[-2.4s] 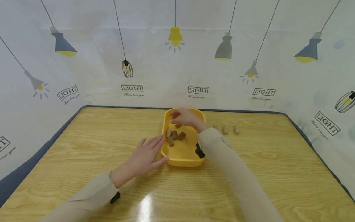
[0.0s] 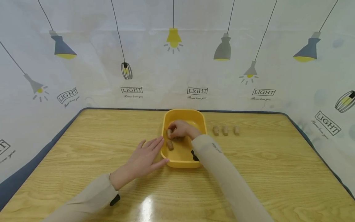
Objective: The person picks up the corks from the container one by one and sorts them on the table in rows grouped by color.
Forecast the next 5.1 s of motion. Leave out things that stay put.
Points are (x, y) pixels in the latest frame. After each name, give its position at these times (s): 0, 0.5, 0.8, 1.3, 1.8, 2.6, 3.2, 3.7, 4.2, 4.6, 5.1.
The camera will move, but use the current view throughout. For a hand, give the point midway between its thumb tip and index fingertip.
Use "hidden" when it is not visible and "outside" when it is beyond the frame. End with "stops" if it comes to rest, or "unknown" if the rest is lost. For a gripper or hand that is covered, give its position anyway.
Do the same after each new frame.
light beige cork: (169, 133) (171, 127) (175, 122) (187, 118) (202, 116) (231, 117) (247, 125) (251, 130) (249, 131) (247, 131) (246, 131)
right hand: (170, 132) (172, 126) (175, 121) (187, 117) (200, 115) (229, 116) (244, 124) (248, 127) (246, 128) stops

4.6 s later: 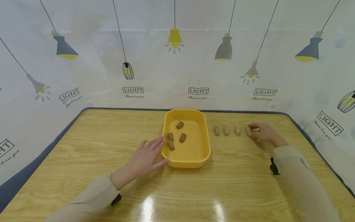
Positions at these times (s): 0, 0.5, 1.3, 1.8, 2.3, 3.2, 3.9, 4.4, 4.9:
brown cork: (180, 125) (180, 125) (180, 125) (180, 125) (180, 125) (180, 125) (179, 124) (180, 121) (181, 113)
right hand: (246, 129) (246, 128) (228, 110) (207, 102) (185, 105) (177, 117) (178, 125) (178, 125) (177, 116)

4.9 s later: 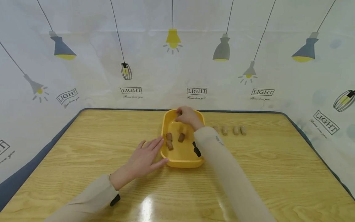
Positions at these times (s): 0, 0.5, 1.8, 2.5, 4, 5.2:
brown cork: (179, 113) (184, 109) (214, 120) (218, 134) (218, 142) (218, 143)
right hand: (176, 116) (181, 111) (209, 120) (214, 133) (214, 140) (206, 114)

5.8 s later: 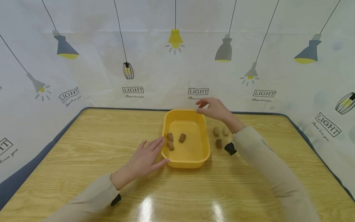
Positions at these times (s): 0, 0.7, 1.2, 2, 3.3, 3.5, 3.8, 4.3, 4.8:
brown cork: (183, 138) (183, 138) (183, 138) (182, 138) (181, 131) (183, 129) (187, 128) (195, 127) (203, 128)
right hand: (195, 108) (177, 111) (177, 119) (181, 133) (181, 131) (183, 128) (187, 127) (195, 127) (203, 128)

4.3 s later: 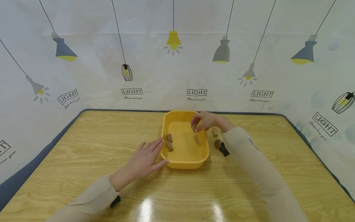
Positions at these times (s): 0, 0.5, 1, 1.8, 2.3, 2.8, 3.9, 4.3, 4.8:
brown cork: (194, 128) (202, 129) (214, 129) (227, 137) (228, 142) stops
right hand: (194, 128) (201, 128) (213, 128) (224, 137) (226, 140) (226, 141) (218, 125) (206, 118) (185, 120)

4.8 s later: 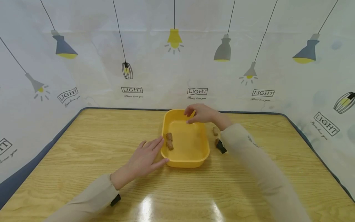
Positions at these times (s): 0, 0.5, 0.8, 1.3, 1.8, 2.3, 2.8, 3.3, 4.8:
brown cork: (169, 136) (169, 136) (169, 136) (169, 136) (169, 136) (171, 134) (174, 126) (181, 124) (211, 131)
right hand: (186, 118) (172, 123) (171, 127) (172, 132) (172, 136) (173, 133) (175, 126) (181, 125) (210, 132)

